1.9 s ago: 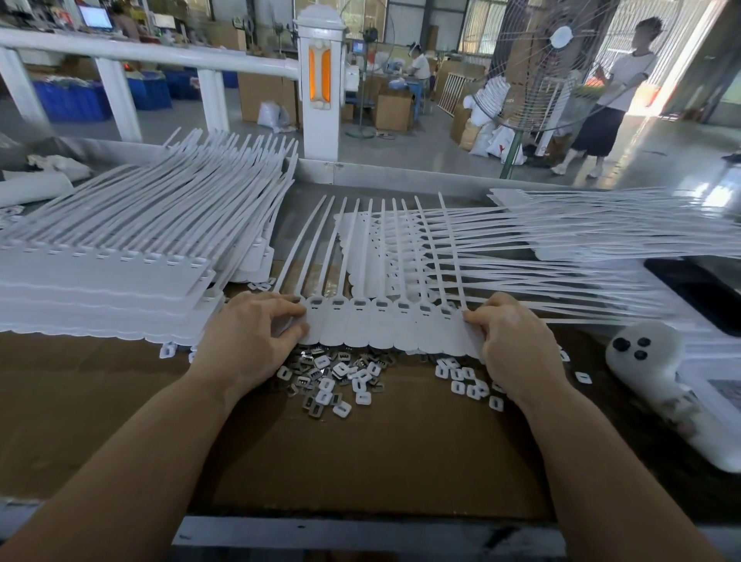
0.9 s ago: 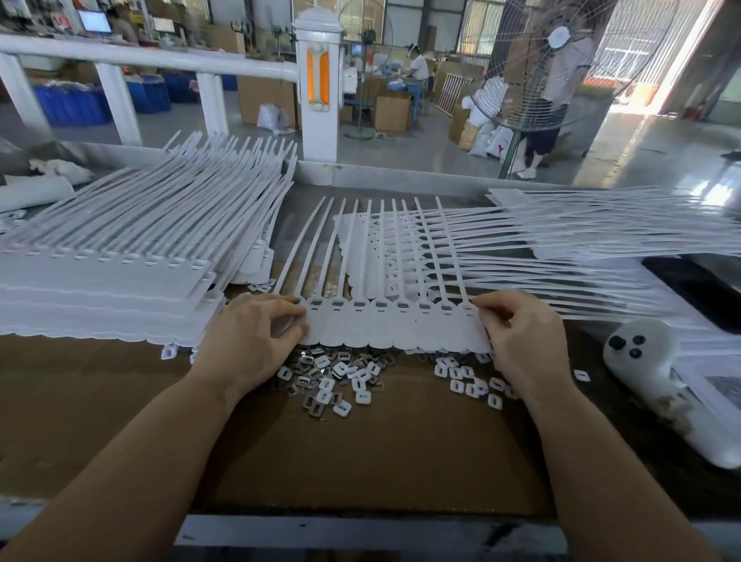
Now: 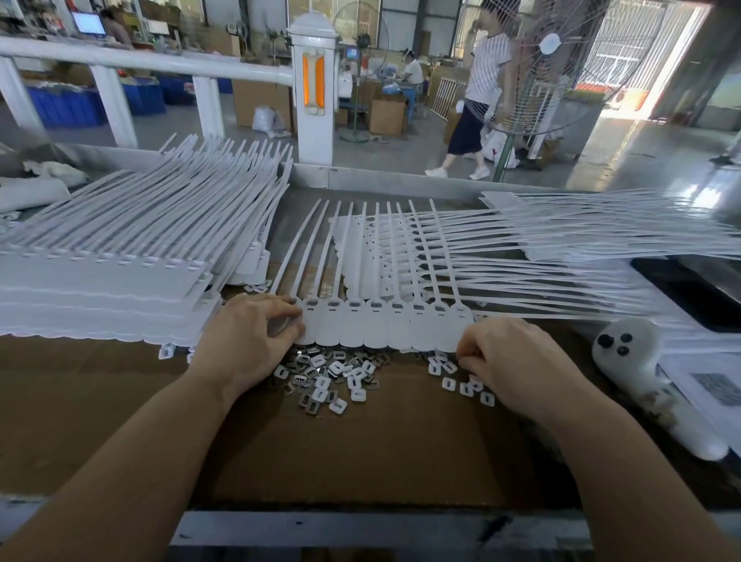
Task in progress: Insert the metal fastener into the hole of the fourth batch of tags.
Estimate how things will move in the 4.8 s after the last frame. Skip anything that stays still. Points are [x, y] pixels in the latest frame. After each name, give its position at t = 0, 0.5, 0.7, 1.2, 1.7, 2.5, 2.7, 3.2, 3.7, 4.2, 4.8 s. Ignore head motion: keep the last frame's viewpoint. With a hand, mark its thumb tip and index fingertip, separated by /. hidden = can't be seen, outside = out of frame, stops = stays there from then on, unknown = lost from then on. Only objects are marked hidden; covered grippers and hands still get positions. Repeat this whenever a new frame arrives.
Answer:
small metal fastener: hidden hidden hidden hidden [454, 287] [436, 297] [438, 297] [438, 300] [441, 296] [440, 302] [439, 306]
left hand: [302, 317]/[300, 297] [303, 317]/[300, 298] [303, 317]/[301, 299] [303, 318]/[301, 299] [306, 317]/[314, 291] [301, 322]/[319, 304] stops
right hand: [450, 346]/[445, 344] [448, 344]/[450, 346] [436, 373]/[449, 370] [454, 348]/[444, 347] [457, 288]/[447, 284] [438, 294]/[429, 294] [440, 293]/[435, 289] [448, 297]/[436, 290] [447, 291]/[436, 286] [449, 295]/[435, 294] [471, 311]/[438, 300]

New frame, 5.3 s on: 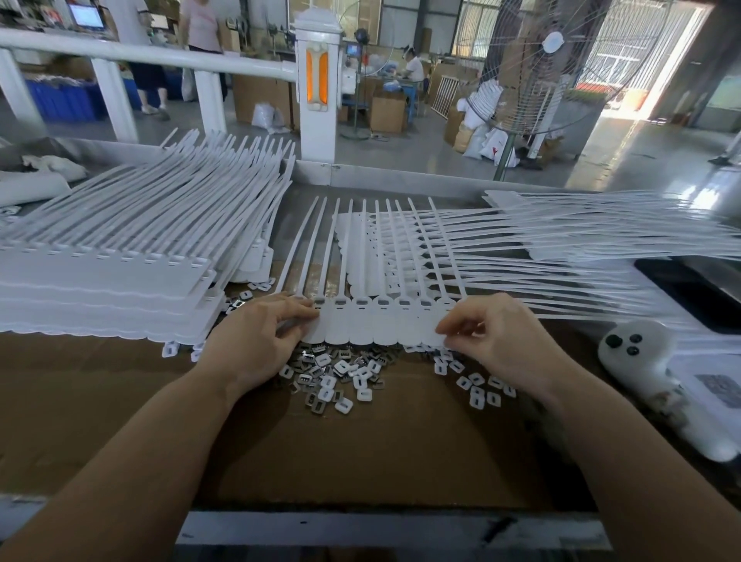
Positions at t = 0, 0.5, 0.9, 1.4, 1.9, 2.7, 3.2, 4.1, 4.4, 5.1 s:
small metal fastener: [440, 367] [438, 367] [454, 321] [425, 298] [425, 300] [424, 303] [425, 302] hidden hidden hidden
small metal fastener: hidden hidden hidden hidden hidden hidden hidden [435, 338] [414, 294] [402, 301]
right hand: [441, 337]/[429, 330] [421, 360]/[425, 352] [453, 313]/[446, 315] [431, 285]/[424, 285] [430, 294]/[428, 299] [447, 307]/[418, 289] [456, 310]/[422, 287] [432, 333]/[423, 332] [412, 292]/[407, 292] [420, 305]/[396, 289]

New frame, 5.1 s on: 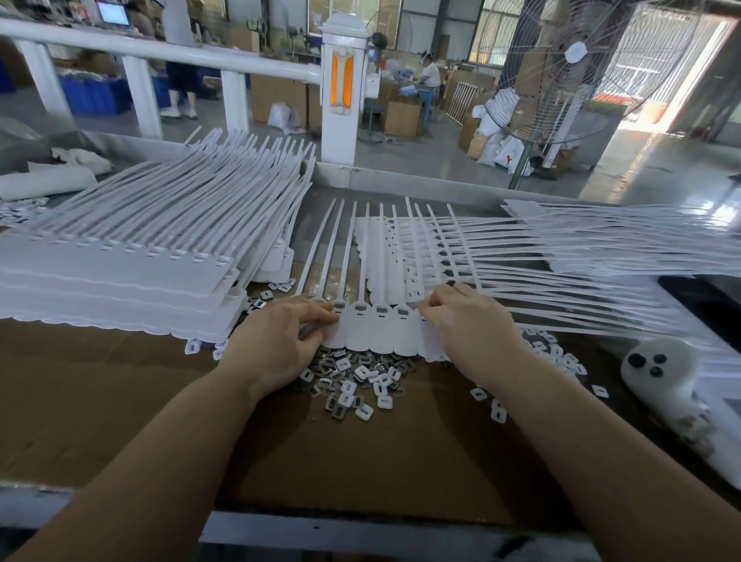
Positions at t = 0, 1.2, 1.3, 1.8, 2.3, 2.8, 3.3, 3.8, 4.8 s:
small metal fastener: hidden hidden hidden hidden [469, 380] [466, 375] [417, 305] [402, 309] hidden
right hand: [440, 314]/[415, 296] [451, 312]/[426, 303] [460, 310]/[443, 304] [474, 364]/[459, 363] [470, 382]/[454, 377] [464, 376]/[459, 372] [423, 301]/[413, 295] [419, 300]/[404, 300] [466, 315]/[449, 303]

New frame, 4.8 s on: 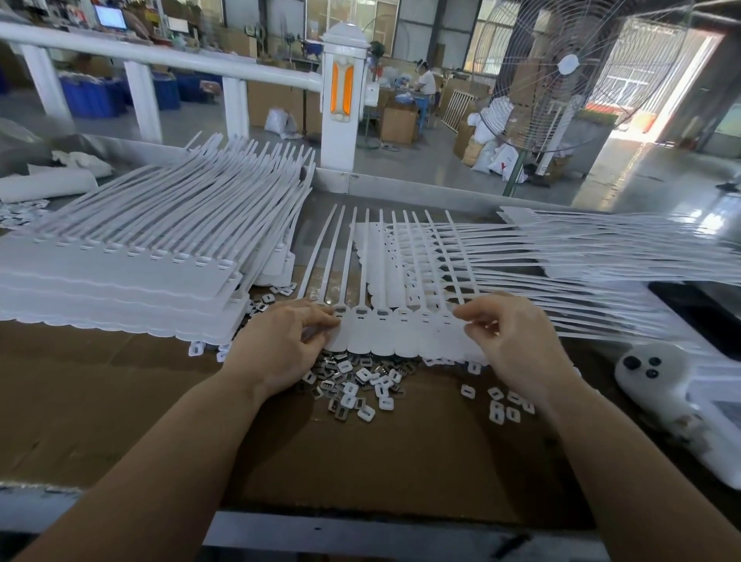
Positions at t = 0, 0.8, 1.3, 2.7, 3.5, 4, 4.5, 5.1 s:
small metal fastener: hidden [423, 326] [381, 311] hidden hidden hidden hidden hidden
small metal fastener: hidden hidden hidden [493, 391] [386, 307] [383, 299] [386, 302] [373, 302]
left hand: [332, 325]/[343, 312] [331, 327]/[343, 312] [333, 324]/[343, 310] [332, 326]/[343, 311] [329, 326]/[341, 311] [340, 325]/[368, 292] [344, 319]/[366, 298] [342, 314]/[353, 304]
right hand: [464, 319]/[448, 307] [421, 320]/[417, 318] [398, 302]/[384, 302] [483, 390]/[472, 382] [387, 296]/[381, 299] [385, 291]/[382, 294] [386, 295]/[383, 294] [375, 296]/[371, 297]

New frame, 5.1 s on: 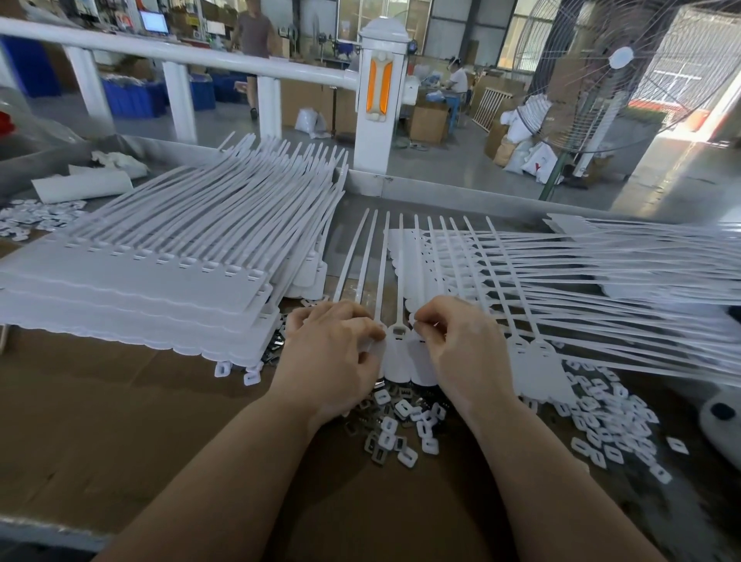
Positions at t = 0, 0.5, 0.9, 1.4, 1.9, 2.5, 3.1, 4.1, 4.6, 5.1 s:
small metal fastener: [413, 322] [396, 332] [395, 332] [396, 332] [395, 332] [395, 332] [398, 332] [395, 332] [399, 331] hidden
right hand: [416, 316]/[412, 317] [404, 321]/[396, 326] [405, 326]/[391, 322] [402, 321]/[397, 321] [401, 322]/[394, 322] [403, 325]/[395, 320] [404, 326]/[402, 326] [405, 332]/[390, 324] [458, 317]/[445, 305] [544, 465]/[537, 457]

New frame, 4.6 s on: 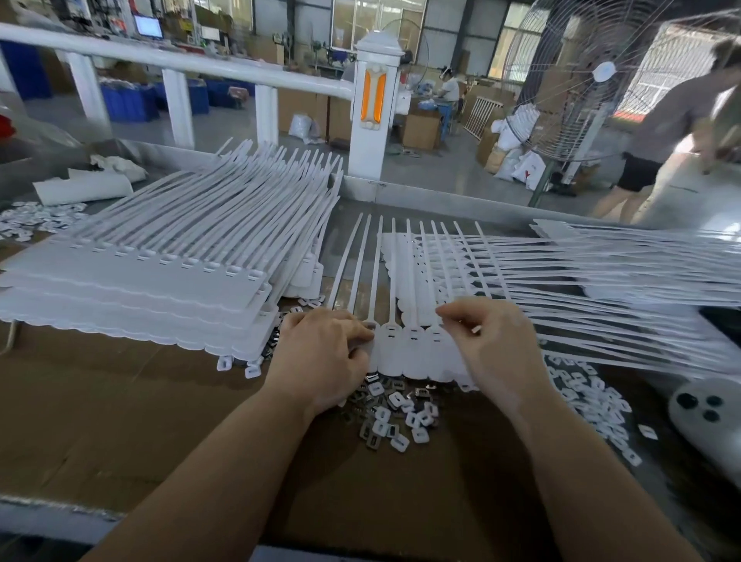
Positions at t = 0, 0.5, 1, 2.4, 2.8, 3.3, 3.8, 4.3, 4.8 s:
strip of white plastic seal tags: [431, 346] [436, 348] [434, 347] [410, 342] [411, 343] [412, 343] [434, 348] stops
small metal fastener: hidden [539, 443] [526, 436] [367, 325] [367, 324] [370, 324] hidden hidden hidden
small metal fastener: hidden hidden hidden hidden hidden hidden [547, 439] [539, 434] [400, 330]
left hand: [368, 333]/[378, 320] [370, 333]/[378, 322] [363, 333]/[373, 316] [338, 325]/[339, 305] stops
right hand: [446, 314]/[434, 303] [525, 449]/[517, 440] [518, 446]/[511, 439] [383, 314]/[369, 314] [378, 318]/[371, 322] [412, 311]/[390, 300] [531, 424]/[521, 415] [518, 426]/[527, 423] [401, 324]/[391, 316]

